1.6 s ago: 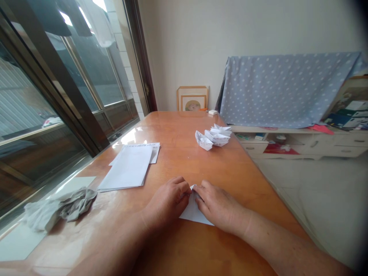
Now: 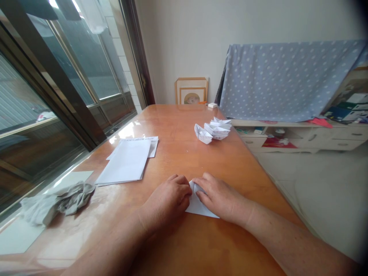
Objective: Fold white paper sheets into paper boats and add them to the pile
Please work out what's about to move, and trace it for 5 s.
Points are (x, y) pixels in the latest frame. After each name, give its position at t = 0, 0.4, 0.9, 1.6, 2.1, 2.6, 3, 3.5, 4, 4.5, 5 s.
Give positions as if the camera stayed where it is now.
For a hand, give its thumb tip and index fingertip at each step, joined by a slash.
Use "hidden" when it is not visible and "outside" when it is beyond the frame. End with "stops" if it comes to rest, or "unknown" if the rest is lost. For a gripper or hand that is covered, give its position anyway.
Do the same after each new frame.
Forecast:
left hand: (187, 197)/(194, 200) (187, 197)/(193, 202) (187, 198)/(191, 203) (186, 199)/(190, 203) (185, 198)/(191, 200) (184, 200)/(190, 198) (181, 201)/(188, 188) (175, 211)/(180, 195) (166, 214)/(169, 206) (187, 198)/(189, 201) (187, 200)/(187, 205)
right hand: (199, 192)/(193, 186) (199, 192)/(193, 187) (201, 192)/(196, 185) (199, 188)/(196, 189) (196, 188)/(198, 191) (195, 188)/(196, 190) (196, 190)/(195, 188) (196, 192)/(198, 191) (195, 191)/(199, 192) (196, 191)/(197, 191) (201, 184)/(202, 185)

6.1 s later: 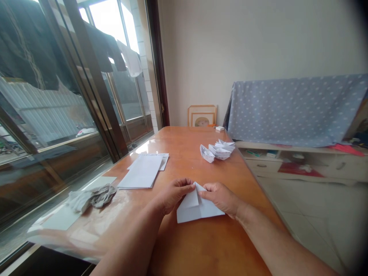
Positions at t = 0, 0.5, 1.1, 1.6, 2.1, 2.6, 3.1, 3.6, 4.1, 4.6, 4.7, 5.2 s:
folded white paper: (198, 205) (197, 205) (199, 210) (202, 201) (207, 194) (200, 187) (194, 195) (193, 198) stops
left hand: (196, 187)/(195, 189) (198, 186)/(194, 190) (196, 189)/(194, 193) (201, 187)/(197, 198) (198, 188)/(195, 195) (194, 183)/(192, 188) (190, 186)/(189, 178) (184, 192)/(194, 186) (186, 197)/(197, 196) (187, 198)/(198, 196) (188, 198)/(197, 196) (195, 211)/(196, 201)
right hand: (199, 193)/(205, 199) (196, 201)/(198, 205) (196, 205)/(196, 208) (199, 196)/(198, 199) (205, 188)/(205, 190) (207, 179)/(204, 184) (202, 187)/(199, 182) (201, 192)/(195, 186) (210, 209)/(198, 194) (210, 206)/(199, 198) (209, 204)/(200, 199) (207, 195)/(210, 200)

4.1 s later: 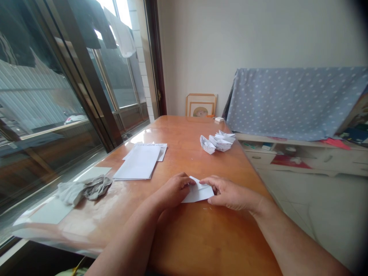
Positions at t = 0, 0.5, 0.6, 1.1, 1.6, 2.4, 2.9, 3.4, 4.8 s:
left hand: (186, 189)/(198, 187) (188, 190)/(198, 188) (188, 190)/(198, 188) (196, 203)/(197, 193) (185, 190)/(193, 189) (182, 191)/(192, 189) (186, 203)/(193, 194) (196, 206)/(198, 195) (196, 206)/(197, 197)
right hand: (211, 201)/(199, 186) (212, 198)/(200, 190) (211, 196)/(201, 191) (208, 187)/(211, 191) (203, 188)/(206, 187) (203, 186)/(204, 186) (203, 186)/(204, 186) (204, 186)/(203, 184) (213, 192)/(207, 184)

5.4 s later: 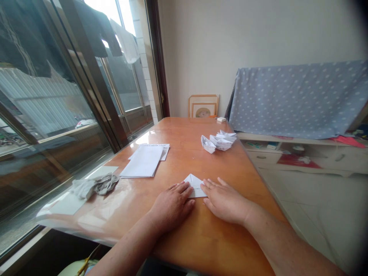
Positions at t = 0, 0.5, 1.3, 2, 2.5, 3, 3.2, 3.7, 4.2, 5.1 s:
folded white paper: (194, 187) (190, 189) (194, 187) (196, 187) (194, 187) (193, 185) (194, 183) (197, 169) (198, 178) (198, 187)
left hand: (194, 202)/(196, 196) (178, 204)/(178, 198) (194, 201)/(199, 194) (194, 199)/(198, 195) (186, 188)/(189, 179) (187, 183)/(183, 173) (189, 183)/(186, 174) (191, 177)/(189, 176) (196, 177)/(200, 172) unknown
right hand: (206, 199)/(201, 186) (205, 200)/(201, 187) (205, 198)/(200, 188) (214, 184)/(215, 191) (207, 184)/(206, 181) (209, 179)/(207, 180) (208, 175)/(206, 175) (208, 165)/(202, 164) (203, 170)/(195, 172) (197, 180)/(193, 180)

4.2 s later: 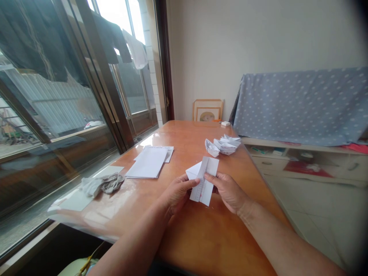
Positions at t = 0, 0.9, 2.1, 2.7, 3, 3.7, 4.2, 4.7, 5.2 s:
folded white paper: (202, 180) (202, 189) (195, 190) (196, 193) (196, 193) stops
right hand: (207, 173)/(199, 175) (201, 182)/(197, 183) (208, 194)/(206, 196) (206, 195)/(212, 201) (207, 195)/(210, 197) (208, 195)/(211, 196) (210, 195)/(213, 196) (216, 193)/(220, 193) (214, 215)/(200, 201)

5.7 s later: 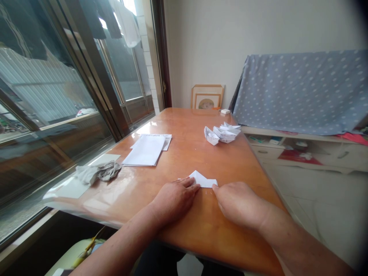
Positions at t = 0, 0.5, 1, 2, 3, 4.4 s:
left hand: (194, 195)/(198, 194) (193, 195)/(200, 192) (188, 187)/(195, 185) (183, 183)/(192, 182) (181, 181)/(184, 181) (178, 180)/(184, 179)
right hand: (222, 199)/(217, 199) (210, 190)/(205, 194) (210, 193)/(204, 192) (199, 204)/(194, 190) (200, 206)/(195, 190) (180, 212)/(179, 188)

